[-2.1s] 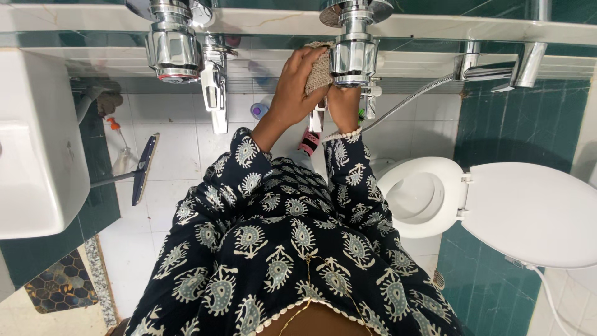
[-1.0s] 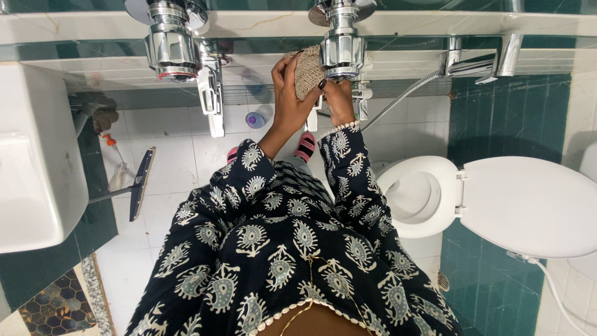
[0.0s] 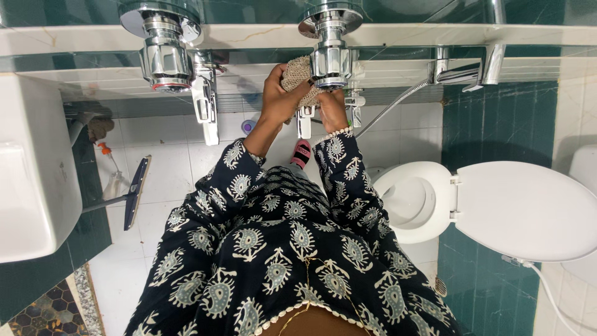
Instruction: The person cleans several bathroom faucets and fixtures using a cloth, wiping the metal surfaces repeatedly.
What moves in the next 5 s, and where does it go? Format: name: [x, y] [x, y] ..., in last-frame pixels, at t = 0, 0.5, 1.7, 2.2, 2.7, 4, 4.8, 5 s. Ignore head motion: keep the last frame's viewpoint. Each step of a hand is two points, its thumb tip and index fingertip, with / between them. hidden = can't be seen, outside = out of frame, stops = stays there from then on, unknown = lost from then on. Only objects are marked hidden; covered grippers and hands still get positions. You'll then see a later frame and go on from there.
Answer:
beige woven cloth: [298, 78] [297, 78] [304, 74] [309, 78] [304, 77] [337, 47] [349, 41] [350, 50]
left hand: [309, 80]/[302, 67] [306, 82]/[299, 62] [307, 85]/[289, 62] [310, 82]/[292, 58] [299, 93]/[283, 65] [340, 89]/[328, 65] [336, 81]/[352, 56] [333, 77]/[350, 57]
right hand: [316, 92]/[313, 83] [316, 92]/[316, 78] [319, 80]/[320, 68] [324, 89]/[321, 85] [314, 96]/[319, 84] [340, 81]/[345, 56] [350, 67]/[343, 25] [348, 60]/[361, 38]

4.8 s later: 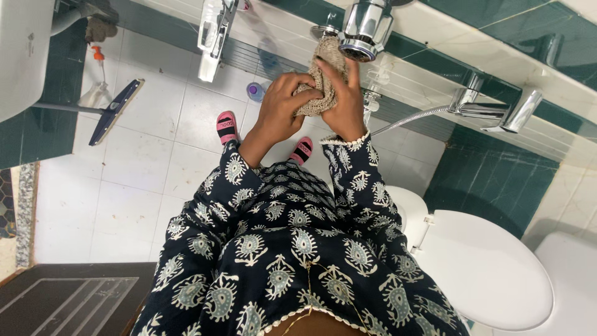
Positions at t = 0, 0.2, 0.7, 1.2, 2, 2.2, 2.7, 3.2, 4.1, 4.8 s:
beige woven cloth: [322, 79] [321, 88] [309, 99] [309, 93] [313, 79] [316, 90] [315, 81] [312, 80] [323, 97] [285, 106]
left hand: [298, 112]/[318, 95] [297, 106]/[316, 95] [299, 119]/[299, 83] [296, 112]/[301, 85] [307, 87]/[299, 55] [307, 100]/[302, 67] [307, 94]/[305, 65] [304, 95]/[305, 67] [314, 106]/[314, 81] [268, 117]/[273, 87]
right hand: [319, 102]/[320, 62] [319, 94]/[335, 80] [319, 111]/[322, 80] [314, 102]/[321, 87] [328, 89]/[327, 62] [326, 98]/[327, 74] [325, 82]/[334, 62] [318, 85]/[329, 59] [326, 117]/[345, 90] [289, 118]/[308, 95]

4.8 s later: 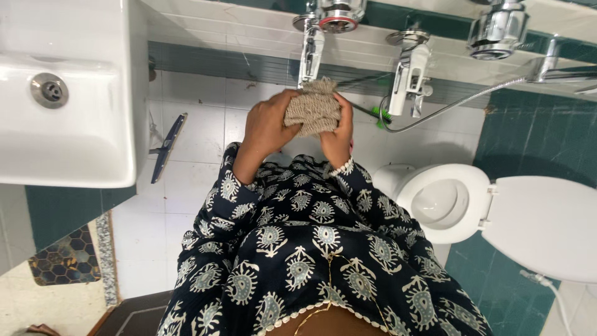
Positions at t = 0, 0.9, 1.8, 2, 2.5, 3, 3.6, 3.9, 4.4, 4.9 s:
beige woven cloth: [312, 109] [297, 99] [298, 90] [298, 86] [297, 87] [298, 91] [305, 85] [304, 88] [302, 123] [301, 64]
left hand: [299, 124]/[298, 93] [291, 108]/[282, 79] [291, 102]/[290, 76] [289, 101]/[287, 68] [288, 100]/[292, 56] [289, 103]/[291, 76] [295, 100]/[293, 60] [295, 94]/[283, 62] [284, 131]/[279, 107] [289, 81]/[281, 49]
right hand: [317, 119]/[332, 93] [308, 114]/[312, 83] [302, 103]/[321, 65] [299, 99]/[324, 68] [294, 95]/[306, 66] [296, 100]/[304, 84] [306, 93]/[319, 72] [313, 87]/[322, 72] [315, 125]/[327, 111] [324, 67]/[350, 55]

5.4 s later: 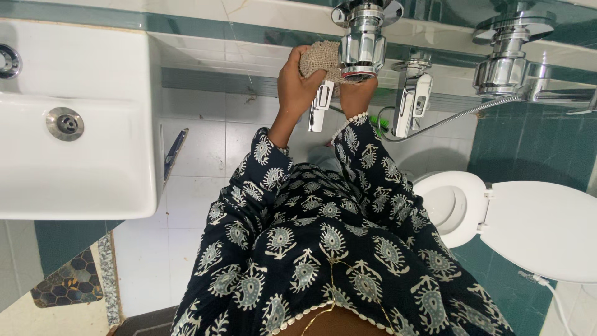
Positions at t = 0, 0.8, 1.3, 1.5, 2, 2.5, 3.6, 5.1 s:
beige woven cloth: [322, 63] [321, 55] [320, 53] [320, 55] [329, 77] [322, 110] [319, 102] [350, 97]
left hand: [319, 72]/[310, 53] [309, 57]/[308, 41] [307, 49]/[303, 39] [303, 54]/[300, 44] [298, 82]/[296, 65] [314, 126]/[299, 114] [305, 112]/[303, 92] [342, 121]/[344, 112]
right hand: [342, 73]/[351, 68] [341, 62]/[358, 52] [335, 68]/[347, 53] [335, 72]/[345, 58] [353, 83]/[367, 78] [334, 112]/[348, 100] [324, 112]/[328, 89] [343, 87]/[350, 71]

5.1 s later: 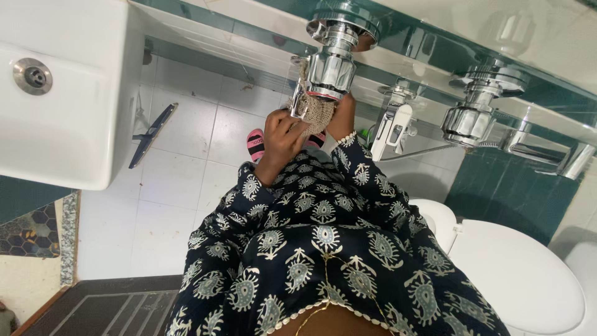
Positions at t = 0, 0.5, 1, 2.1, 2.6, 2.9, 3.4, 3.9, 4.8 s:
beige woven cloth: [317, 110] [308, 125] [267, 127] [238, 87] [234, 81] [236, 84] [232, 77] [225, 70] [252, 120]
left hand: [304, 132]/[306, 122] [276, 148]/[288, 138] [235, 134]/[244, 126] [226, 80]/[230, 71] [222, 80]/[224, 65] [224, 77]/[232, 69] [224, 73]/[229, 66] [230, 75]/[225, 58] [241, 128]/[240, 116]
right hand: [314, 99]/[324, 85] [330, 120]/[325, 107] [284, 133]/[297, 120] [261, 102]/[264, 91] [263, 98]/[263, 86] [259, 96]/[260, 86] [261, 89]/[275, 82] [257, 78]/[273, 60] [259, 118]/[274, 105]

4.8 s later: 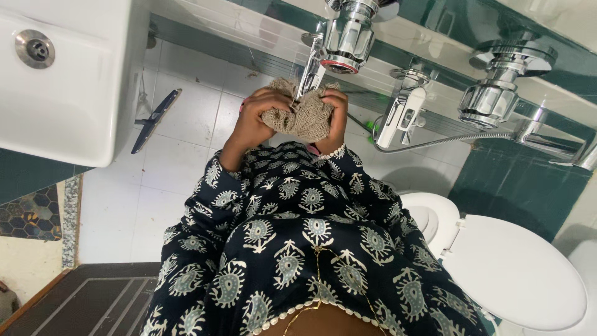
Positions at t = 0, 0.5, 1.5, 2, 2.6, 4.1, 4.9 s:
beige woven cloth: [300, 114] [309, 102] [308, 93] [305, 92] [311, 94] [308, 92] [321, 90]
left hand: [288, 122]/[290, 110] [291, 98]/[300, 77] [290, 90]/[267, 52] [286, 94]/[277, 56] [298, 66]/[308, 52] [296, 66]/[301, 51] [301, 69]/[296, 40]
right hand: [307, 112]/[325, 99] [321, 96]/[332, 85] [326, 91]/[346, 64] [336, 100]/[342, 78] [334, 85]/[335, 70] [331, 83]/[344, 62] [361, 77]/[361, 70]

